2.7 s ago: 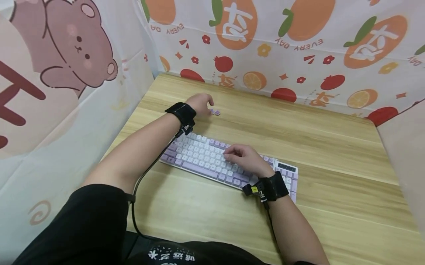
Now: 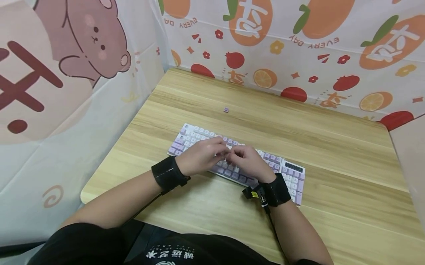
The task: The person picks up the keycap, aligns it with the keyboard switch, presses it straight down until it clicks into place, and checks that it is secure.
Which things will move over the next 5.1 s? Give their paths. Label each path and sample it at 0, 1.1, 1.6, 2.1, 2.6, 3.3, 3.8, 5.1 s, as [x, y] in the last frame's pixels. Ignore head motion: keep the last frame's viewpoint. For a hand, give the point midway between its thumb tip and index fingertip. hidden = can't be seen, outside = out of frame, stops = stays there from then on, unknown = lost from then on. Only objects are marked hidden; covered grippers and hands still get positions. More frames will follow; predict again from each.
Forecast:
small purple keycap: [228, 149] [183, 134] stops
left hand: [215, 155] [171, 136] [168, 132] [168, 130] [171, 132] [169, 133] [175, 124] [219, 112]

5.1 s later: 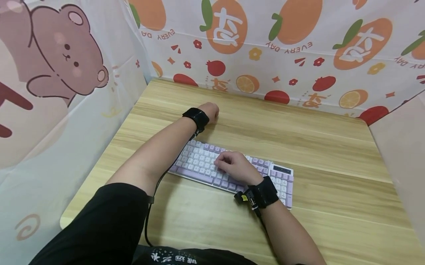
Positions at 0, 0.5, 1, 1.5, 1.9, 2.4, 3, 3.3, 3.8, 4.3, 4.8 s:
small purple keycap: hidden [227, 129] [223, 137] [222, 142] [220, 149] [215, 153] [170, 132] stops
left hand: [204, 119] [216, 127] [214, 133] [210, 141] [211, 149] [206, 153] [159, 133] [160, 135] [161, 136] [162, 134] [162, 131]
right hand: [204, 165] [205, 164] [206, 160] [213, 149] [212, 152] [208, 157] [205, 160] stops

